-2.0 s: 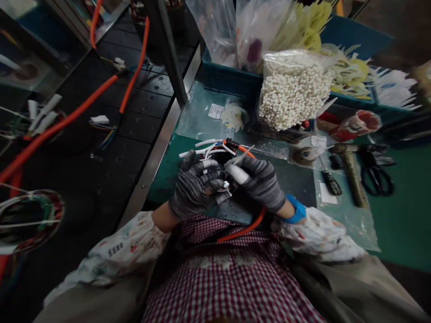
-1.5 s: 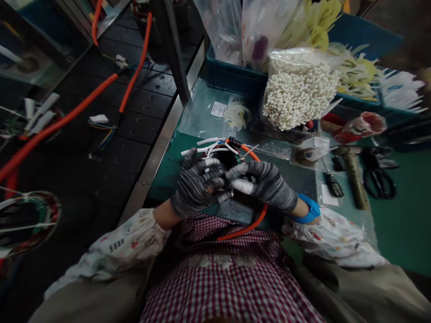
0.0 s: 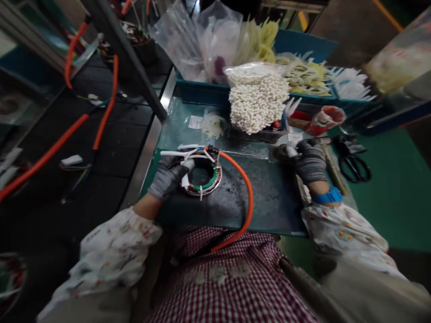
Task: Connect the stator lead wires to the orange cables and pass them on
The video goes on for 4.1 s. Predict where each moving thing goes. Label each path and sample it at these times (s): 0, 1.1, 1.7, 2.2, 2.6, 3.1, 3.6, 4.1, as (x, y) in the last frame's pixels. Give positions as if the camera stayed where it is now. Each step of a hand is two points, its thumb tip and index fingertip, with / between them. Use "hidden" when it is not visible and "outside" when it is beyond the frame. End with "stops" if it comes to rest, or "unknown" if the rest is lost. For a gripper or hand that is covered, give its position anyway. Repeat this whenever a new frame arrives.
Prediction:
copper-wound stator with orange cable: (201, 175) (198, 209) (222, 194) (227, 184) (231, 177) (215, 178) (215, 180) (223, 174)
small white glue bottle: (290, 149) (224, 224) (246, 209) (253, 193) (252, 188) (290, 142) (286, 147) (286, 147)
white cable tie: (201, 192) (212, 244) (229, 228) (239, 214) (246, 206) (212, 210) (216, 214) (232, 204)
left hand: (199, 162)/(196, 151) (191, 219)/(195, 190) (217, 196)/(222, 170) unknown
right hand: (286, 146)/(293, 150) (213, 229)/(212, 218) (235, 210)/(234, 201) (244, 189)/(247, 185) (248, 187)/(247, 184) (291, 149)/(292, 137) (324, 145)/(332, 137) (358, 131)/(347, 141)

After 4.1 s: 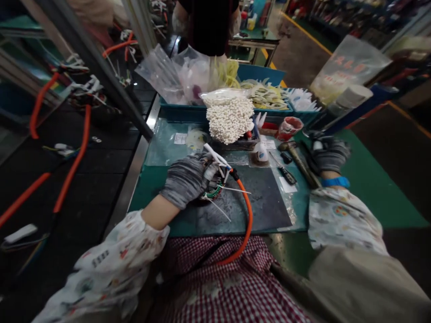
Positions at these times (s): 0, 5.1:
copper-wound stator with orange cable: (209, 182) (88, 118)
copper-wound stator with orange cable: (93, 103) (190, 191)
left hand: (212, 164)/(211, 160) (202, 213)/(201, 193)
right hand: (314, 135)/(309, 143) (251, 192)/(247, 187)

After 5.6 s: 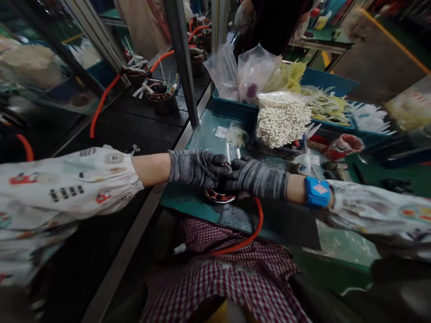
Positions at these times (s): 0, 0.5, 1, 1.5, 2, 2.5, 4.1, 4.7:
copper-wound stator with orange cable: (221, 187) (221, 187) (226, 182) (224, 180) (229, 172) (229, 172) (229, 172) (221, 177)
curved green circuit board: hidden hidden hidden hidden (275, 199) (265, 167) (272, 169) (247, 174)
right hand: (232, 199)/(223, 189) (230, 190)/(226, 191) (266, 208)/(265, 195) (251, 196)/(253, 179) (264, 197)/(263, 191) (257, 178)/(245, 164) (275, 173)/(260, 175) (245, 181)/(239, 172)

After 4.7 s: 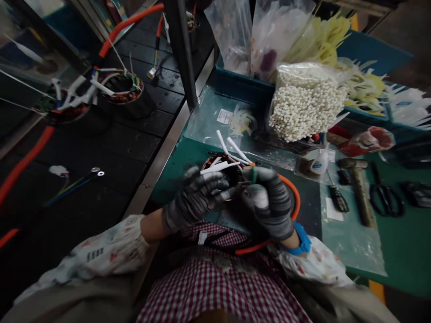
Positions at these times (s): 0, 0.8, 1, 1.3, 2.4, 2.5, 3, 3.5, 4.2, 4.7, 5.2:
copper-wound stator with orange cable: (221, 174) (228, 197) (226, 197) (229, 196) (253, 197) (256, 196) (243, 189) (228, 170) stops
curved green circuit board: (254, 176) hidden hidden hidden (244, 211) (244, 211) (231, 205) (231, 185) stops
white cable tie: hidden hidden hidden hidden hidden hidden hidden hidden hidden (267, 202) (244, 209)
left hand: (212, 193)/(233, 193) (220, 220)/(229, 173) unknown
right hand: (250, 184)/(244, 172) (223, 211)/(214, 208) (220, 212)/(211, 208) (235, 222)/(222, 223) (258, 208)/(259, 187) (261, 211)/(253, 201) (240, 198)/(243, 170) unknown

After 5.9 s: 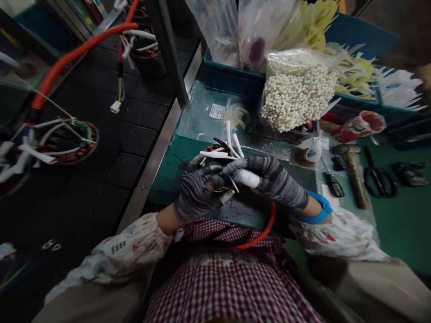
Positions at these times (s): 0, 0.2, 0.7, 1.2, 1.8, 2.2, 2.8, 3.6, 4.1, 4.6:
curved green circuit board: hidden hidden hidden (228, 180) (206, 178) (231, 180) (233, 173) (234, 173) stops
white cable tie: (233, 183) (234, 187) (235, 186) (232, 180) (240, 168) (244, 162) (243, 152) stops
white cable tie: hidden hidden hidden hidden hidden hidden hidden hidden (250, 192) (232, 202)
left hand: (231, 186)/(229, 182) (232, 189)/(227, 185) (231, 187)/(224, 185) (231, 188)/(228, 182) (213, 184)/(219, 181) (205, 180)/(212, 183) (217, 181)/(214, 182) (225, 185)/(215, 180) (226, 188)/(216, 184) (222, 189)/(218, 183)
right hand: (228, 174)/(222, 175) (233, 179)/(232, 174) (234, 178)/(232, 176) (233, 195)/(228, 189) (239, 152)/(239, 136) (223, 158)/(217, 151) (266, 107)/(262, 92) (267, 129)/(273, 109) (275, 195)/(270, 170) (253, 224)/(230, 223)

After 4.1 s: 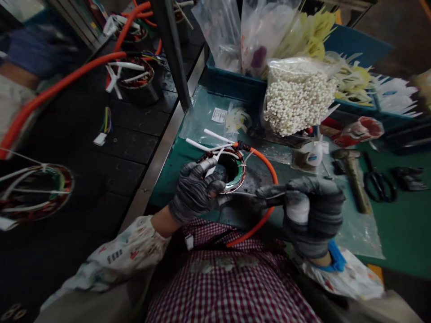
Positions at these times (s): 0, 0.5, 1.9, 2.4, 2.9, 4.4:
copper-wound stator with orange cable: (226, 170) (225, 169) (226, 165) (222, 169) (222, 170) (240, 200)
small white glue bottle: (312, 155) (312, 155) (312, 155) (312, 155) (314, 148) (262, 221)
white cable tie: (247, 157) (246, 156) (247, 153) (241, 162) (242, 154) (264, 213)
white cable tie: (253, 195) (235, 206) (228, 183) (224, 199) (222, 196) (245, 237)
left hand: (228, 191)/(218, 187) (224, 192)/(220, 186) (223, 191)/(219, 185) (219, 194)/(219, 189) (224, 163)/(221, 149) (239, 206)/(242, 182)
right hand: (278, 198)/(273, 174) (256, 228)/(233, 226) (225, 199)/(223, 191) (260, 151)/(250, 152) (311, 153)/(315, 152) (256, 219)/(250, 210)

